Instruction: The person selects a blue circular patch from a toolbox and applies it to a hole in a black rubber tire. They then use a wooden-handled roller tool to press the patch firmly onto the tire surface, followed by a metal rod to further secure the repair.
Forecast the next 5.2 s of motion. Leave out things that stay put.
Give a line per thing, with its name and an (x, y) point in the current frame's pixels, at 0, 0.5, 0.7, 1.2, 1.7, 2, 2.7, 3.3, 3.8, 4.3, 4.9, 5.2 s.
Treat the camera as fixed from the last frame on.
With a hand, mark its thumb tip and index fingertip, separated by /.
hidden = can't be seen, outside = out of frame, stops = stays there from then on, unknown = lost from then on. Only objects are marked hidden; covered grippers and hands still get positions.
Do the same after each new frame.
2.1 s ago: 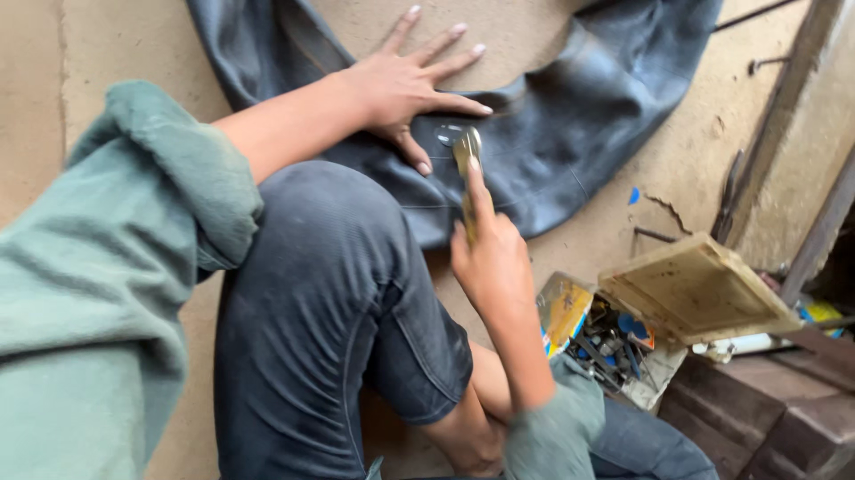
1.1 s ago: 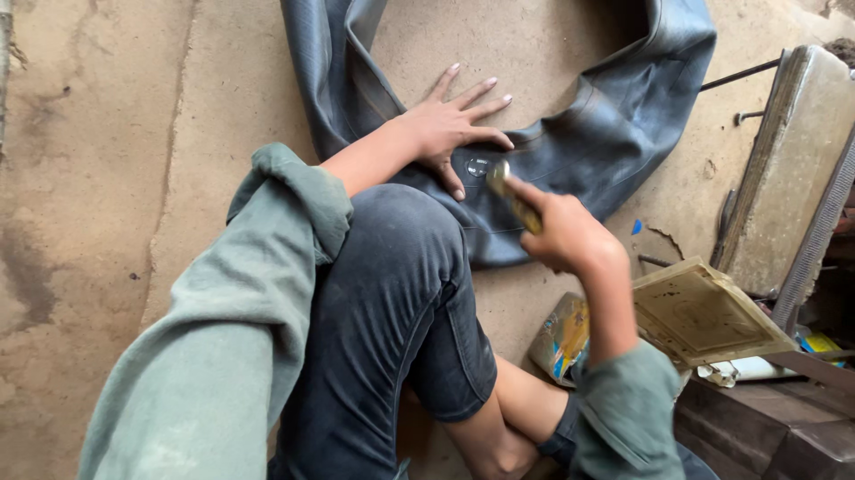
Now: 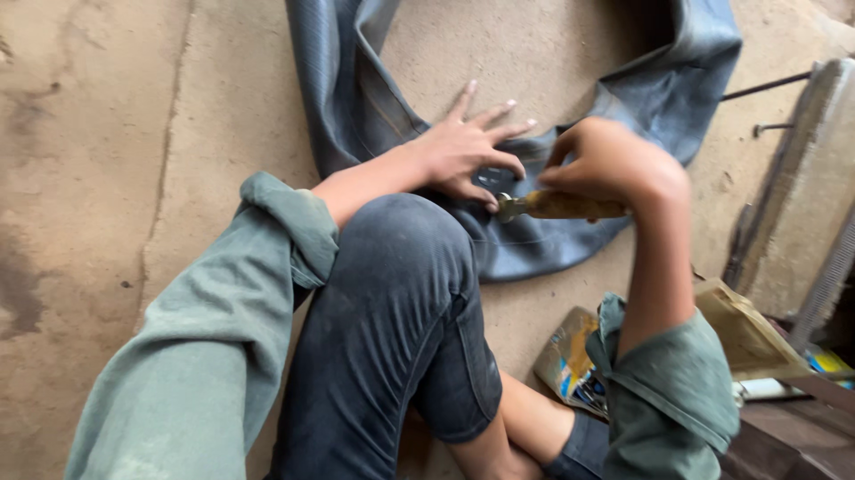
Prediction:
wooden-handled roller tool: (561, 205) (548, 209) (558, 170) (558, 124) (558, 141) (558, 127) (543, 101) (535, 133) (538, 132) (525, 92) (507, 85) (514, 95)
left hand: (493, 213)/(519, 179) (471, 218)/(531, 155) (472, 218)/(540, 144) (464, 207)/(526, 132) (466, 207)/(526, 137) (468, 208)/(524, 129) (463, 209)/(512, 118) (464, 204)/(508, 110) (456, 202)/(504, 111) (458, 201)/(486, 84) (452, 211)/(486, 87) (457, 209)/(492, 88)
right hand: (542, 192)/(554, 187) (562, 178)/(574, 180) (554, 136)/(568, 144) (555, 101)/(566, 99) (563, 114)/(570, 112) (555, 109)/(572, 103) (536, 89)/(556, 80) (523, 101)/(546, 90) (519, 126)/(535, 120) (503, 92)/(520, 78) (488, 85)/(498, 79) (491, 92)/(500, 84)

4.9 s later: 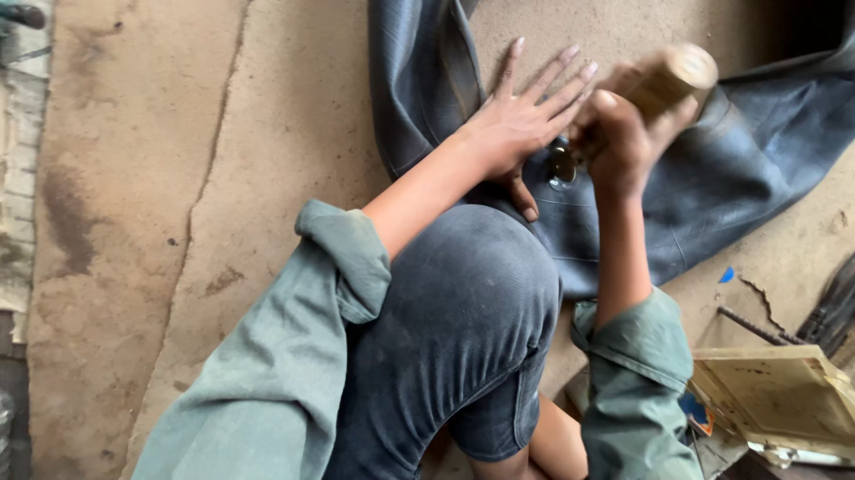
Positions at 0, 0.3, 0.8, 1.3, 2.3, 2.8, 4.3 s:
wooden-handled roller tool: (628, 112) (630, 123) (616, 104) (611, 119) (638, 104) (631, 104) (649, 75)
left hand: (515, 228)/(587, 91) (520, 226)/(594, 93) (511, 206)/(580, 89) (533, 144)/(622, 63) (513, 223)/(581, 90) (520, 221)/(588, 87) (535, 232)/(597, 90)
right hand: (604, 110)/(616, 101) (603, 114)/(614, 104) (589, 98)/(599, 95) (592, 92)/(605, 85) (657, 54)/(657, 56) (657, 37)/(651, 54) (652, 35)/(666, 26)

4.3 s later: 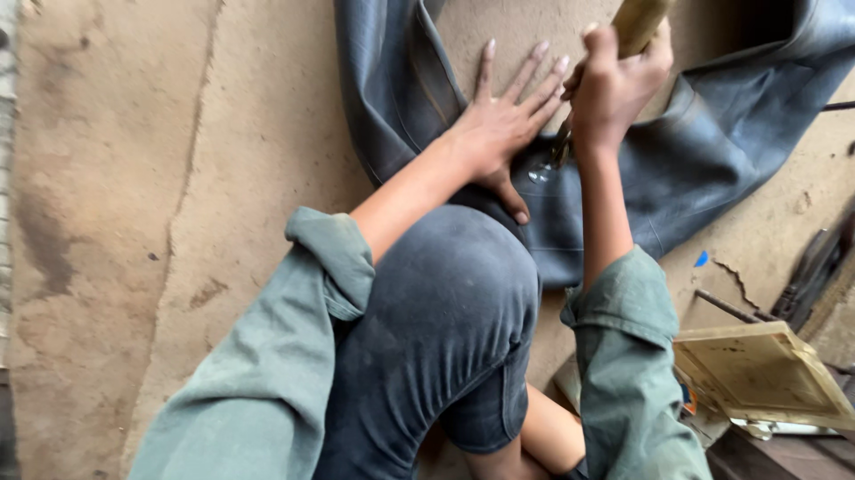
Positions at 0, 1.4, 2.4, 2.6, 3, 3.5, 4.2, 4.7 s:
wooden-handled roller tool: (608, 64) (612, 84) (592, 80) (595, 91) (604, 72) (594, 99) (585, 146) (608, 134)
left hand: (511, 224)/(561, 82) (505, 216)/(553, 68) (491, 213)/(542, 73) (497, 212)/(550, 69) (498, 204)/(550, 60) (505, 203)/(558, 64) (504, 205)/(546, 79) (519, 185)/(543, 92)
right hand: (608, 25)/(620, 15) (609, 41)/(617, 43) (586, 45)/(603, 42) (591, 52)/(604, 51) (604, 21)/(619, 19) (591, 61)/(609, 53) (581, 111)/(582, 113) (607, 103)/(615, 118)

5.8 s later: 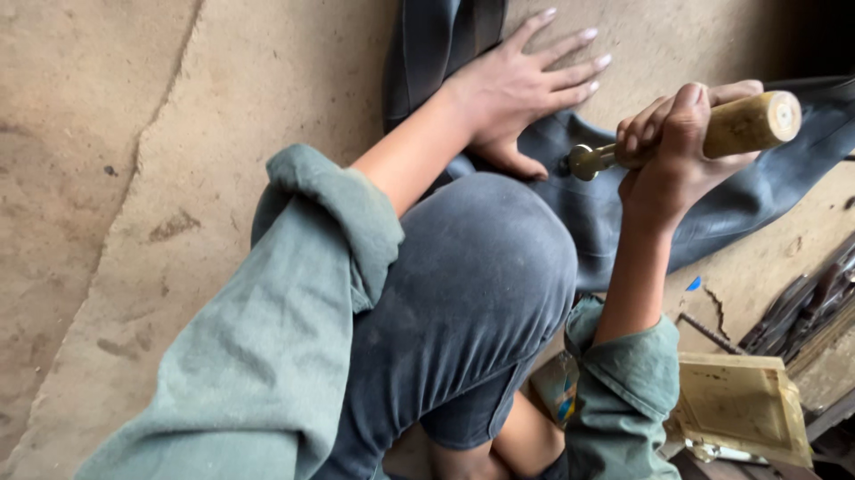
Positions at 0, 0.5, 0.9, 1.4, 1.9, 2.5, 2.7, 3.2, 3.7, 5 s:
wooden-handled roller tool: (679, 137) (669, 143) (669, 128) (689, 122) (681, 113) (690, 110) (695, 158) (554, 299) (564, 239) (569, 217)
left hand: (534, 175)/(590, 77) (534, 176)/(590, 74) (537, 180)/(594, 74) (538, 183)/(596, 74) (541, 175)/(598, 67) (539, 178)/(595, 65) (536, 177)/(593, 70) (537, 179)/(595, 73) (536, 173)/(592, 73) (531, 165)/(570, 73)
right hand: (688, 88)/(699, 99) (669, 89)/(687, 91) (666, 89)/(690, 95) (684, 95)/(699, 104) (670, 47)/(684, 60) (684, 61)/(705, 72) (740, 140)/(738, 136) (545, 318)/(587, 292) (550, 257)/(606, 212) (555, 237)/(597, 185)

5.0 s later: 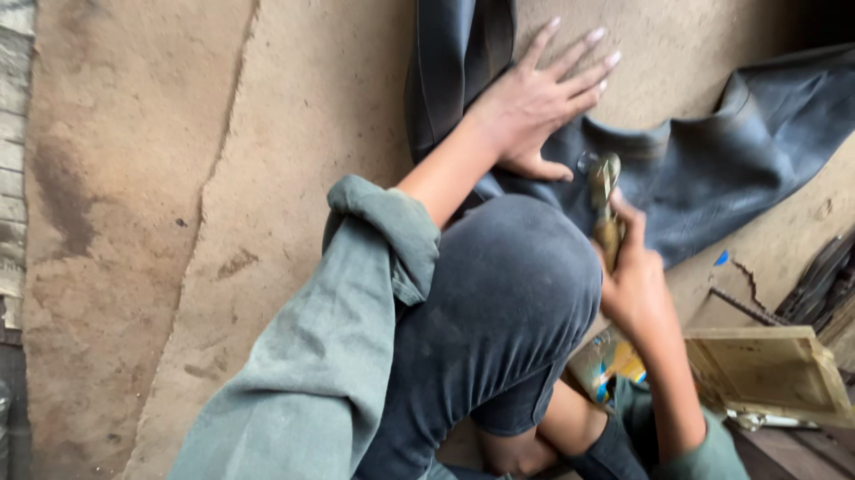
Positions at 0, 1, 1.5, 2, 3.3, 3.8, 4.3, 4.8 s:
wooden-handled roller tool: (605, 224) (617, 225) (602, 229) (606, 220) (600, 215) (603, 205) (586, 247) (614, 270)
left hand: (561, 177)/(590, 88) (561, 178)/(592, 91) (563, 178)/(595, 86) (573, 172)/(601, 87) (577, 144)/(617, 90) (577, 148)/(601, 107) (570, 146)/(595, 109) (588, 147)/(599, 115)
right hand: (595, 244)/(629, 192) (597, 240)/(617, 188) (585, 249)/(617, 190) (590, 257)/(615, 204) (591, 251)/(618, 193) (583, 249)/(613, 191) (566, 242)/(609, 188) (602, 301)/(640, 275)

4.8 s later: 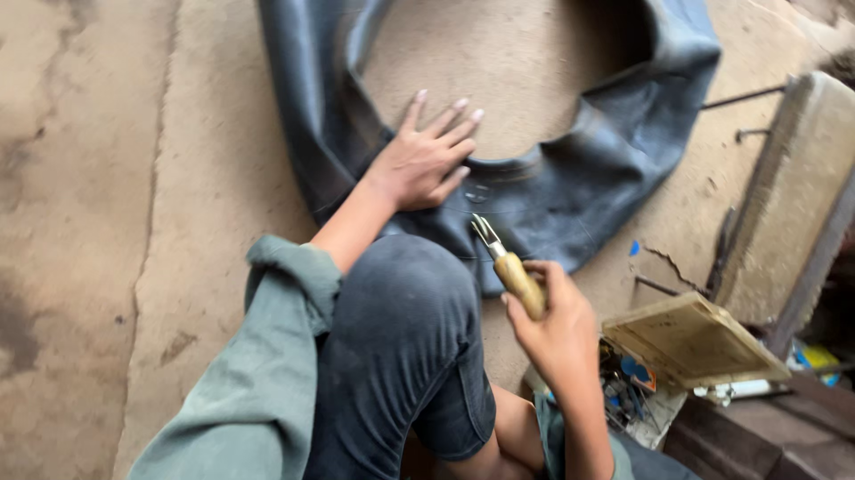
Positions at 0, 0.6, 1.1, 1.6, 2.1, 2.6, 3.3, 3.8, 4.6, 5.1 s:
wooden-handled roller tool: (510, 269) (524, 187) (534, 170) (543, 141) (519, 147) (521, 114) (505, 143) (500, 110) (496, 118) (534, 139)
left hand: (463, 176)/(463, 150) (466, 229)/(495, 151) (467, 224)/(495, 145) (468, 221)/(491, 139) (461, 221)/(491, 144) (467, 227)/(491, 152) (456, 226)/(487, 146) (457, 222)/(477, 144) (464, 211)/(481, 146) (464, 210)/(494, 138)
right hand: (510, 298)/(532, 267) (525, 159)/(540, 170) (521, 145)/(535, 149) (535, 126)/(536, 131) (499, 109)/(505, 124) (508, 91)/(511, 109) (483, 121)/(490, 138) (486, 89)/(492, 105) (472, 88)/(486, 99) (516, 121)/(524, 127)

